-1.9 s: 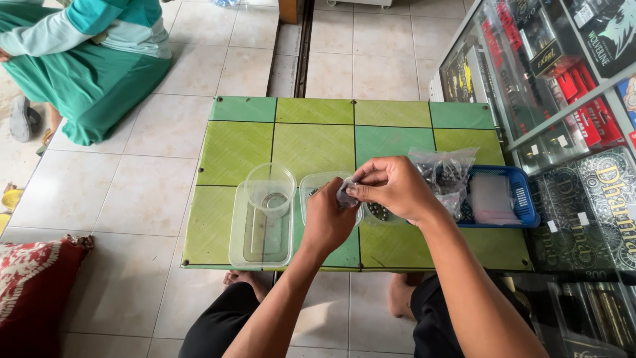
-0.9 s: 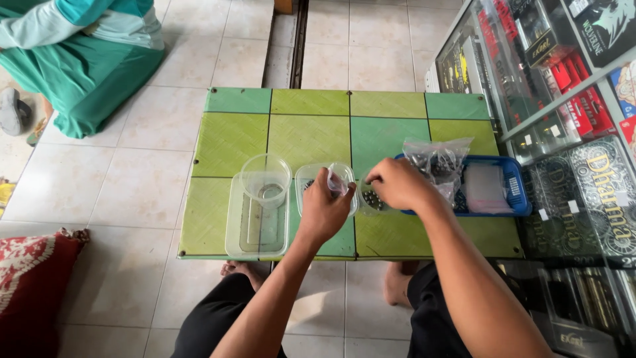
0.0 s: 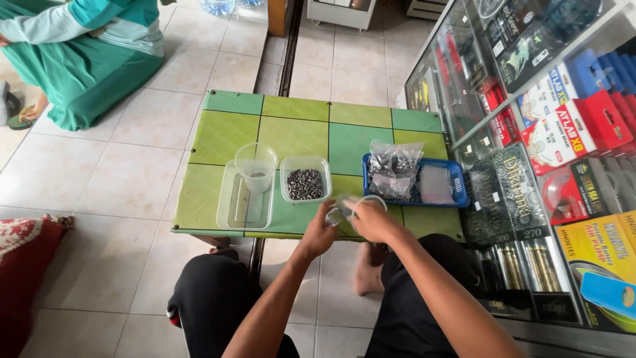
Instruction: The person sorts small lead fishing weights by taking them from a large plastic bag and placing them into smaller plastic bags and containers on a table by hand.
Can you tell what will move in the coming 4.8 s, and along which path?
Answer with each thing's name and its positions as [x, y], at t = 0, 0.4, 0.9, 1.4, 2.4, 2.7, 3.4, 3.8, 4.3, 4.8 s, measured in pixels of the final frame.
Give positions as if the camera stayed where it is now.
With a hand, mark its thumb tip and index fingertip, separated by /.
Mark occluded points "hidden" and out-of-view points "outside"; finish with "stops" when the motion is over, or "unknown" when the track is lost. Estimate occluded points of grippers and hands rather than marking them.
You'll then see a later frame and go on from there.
small clear zip bag: [333, 216] [329, 214] [328, 216] [327, 217] [332, 215] [332, 209] [341, 180] [332, 175] [329, 172] [330, 170]
clear plastic cup with lead weights: [362, 209] [359, 210] [359, 215] [358, 216] [361, 199] [358, 193] [356, 180] [346, 173] stops
handful of small lead weights: hidden hidden hidden hidden [350, 213] [348, 209] [348, 181] [349, 163] stops
left hand: [334, 226]/[337, 200] [332, 222]/[338, 200] [331, 224]/[339, 201] [331, 226]/[338, 203] [335, 220]/[338, 202] [333, 214]/[338, 208] [333, 191]/[344, 166] [333, 182]/[335, 168] [334, 174]/[327, 171] [330, 176]/[328, 169]
right hand: [346, 216]/[357, 227] [356, 218]/[341, 207] [354, 221]/[341, 208] [356, 224]/[346, 214] [341, 205]/[339, 208] [347, 203]/[345, 202] [357, 199]/[344, 182] [347, 168]/[346, 179] [341, 160]/[340, 164] [338, 158]/[335, 160]

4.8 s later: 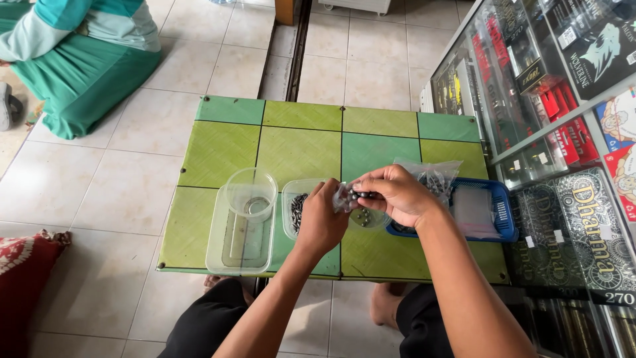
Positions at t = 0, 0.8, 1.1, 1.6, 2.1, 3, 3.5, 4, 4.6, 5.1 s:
handful of small lead weights: [364, 195] [355, 202] [356, 201] [357, 201] [364, 199] [352, 202] [363, 200] [361, 197] [350, 201] [350, 199]
right hand: [354, 186]/[351, 188] [350, 196]/[346, 193] [344, 193]/[341, 193] [348, 194]/[345, 194] [353, 189]/[348, 191] [348, 195]/[347, 190] [354, 192]/[348, 191] [358, 193]/[346, 186] [350, 195]/[347, 188] [353, 203]/[346, 185]

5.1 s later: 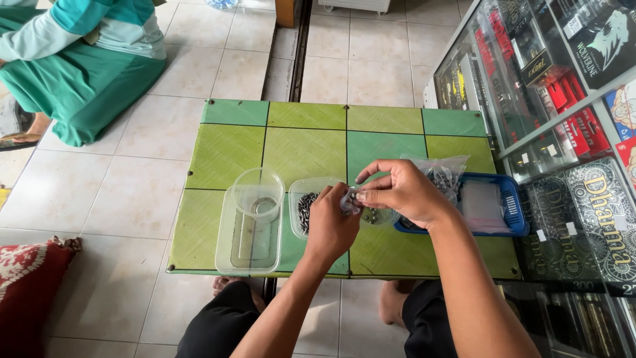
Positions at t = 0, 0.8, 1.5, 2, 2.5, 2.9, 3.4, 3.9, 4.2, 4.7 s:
small clear zip bag: [350, 201] [334, 197] [339, 245] [344, 245] [342, 244] [343, 245] [345, 247] [348, 247] stops
clear plastic cup with lead weights: [376, 213] [367, 201] [381, 233] [388, 248] [385, 242] [385, 237] [384, 231] [386, 236] [387, 236] [389, 240]
left hand: [357, 202]/[352, 200] [349, 204]/[336, 200] [348, 248]/[353, 246] [350, 243]/[357, 227] [349, 243]/[356, 230] [349, 242]/[357, 229] [353, 247]/[358, 231] [355, 248]/[360, 229] stops
right hand: [361, 199]/[354, 182] [363, 206]/[354, 205] [373, 228]/[373, 217] [384, 258]/[369, 240] [381, 248]/[371, 234] [378, 239]/[367, 226] [377, 235]/[360, 221] [379, 240]/[364, 221] [382, 242]/[367, 222] [383, 247]/[366, 226]

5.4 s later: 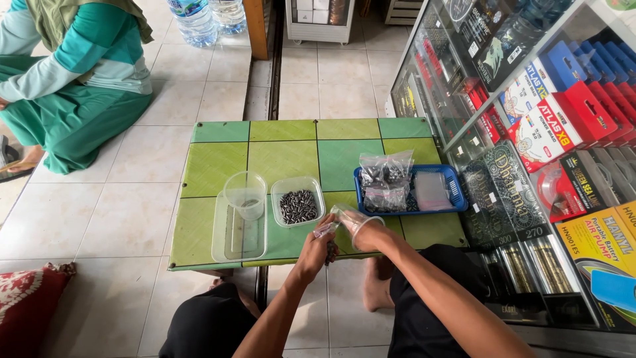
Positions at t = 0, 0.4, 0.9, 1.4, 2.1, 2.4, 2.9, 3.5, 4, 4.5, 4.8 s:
small clear zip bag: [326, 233] [327, 232] [329, 234] [320, 202] [321, 193] [318, 190] [320, 192] [316, 192] stops
clear plastic cup with lead weights: [356, 225] [356, 222] [365, 215] [352, 198] [337, 182] [328, 187] stops
handful of small lead weights: hidden hidden [349, 229] [346, 216] [339, 195] [336, 185] [328, 187] [320, 188] [318, 188] hidden hidden
left hand: [334, 229]/[338, 217] [335, 232]/[336, 216] [335, 233]/[338, 220] [335, 200]/[334, 190] [326, 195]/[327, 179] [327, 191]/[321, 181] [324, 196]/[319, 189] stops
right hand: [356, 235]/[344, 221] [349, 230]/[340, 222] [349, 229]/[344, 226] [356, 220]/[347, 212] [340, 201]/[343, 201] [333, 180]/[332, 178] [322, 182]/[320, 180] [314, 183]/[315, 181] [314, 180]/[316, 179] stops

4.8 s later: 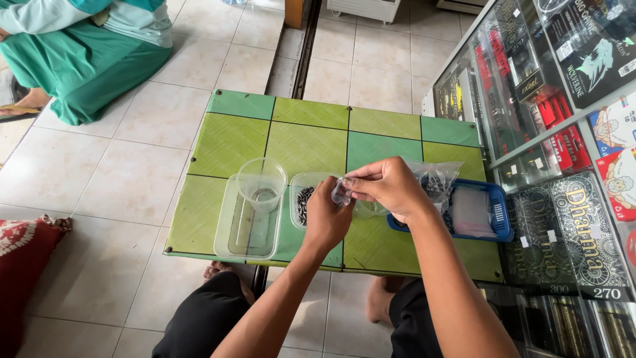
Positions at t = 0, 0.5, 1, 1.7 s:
small clear zip bag: [341, 193] [344, 194] [346, 193] [356, 196]
left hand: [352, 198]/[343, 194] [354, 200]/[345, 194] [350, 201]/[343, 191] [344, 184]/[347, 181]
right hand: [344, 181]/[345, 178] [354, 181]/[354, 167] [339, 201]/[337, 188] [374, 194]/[373, 189]

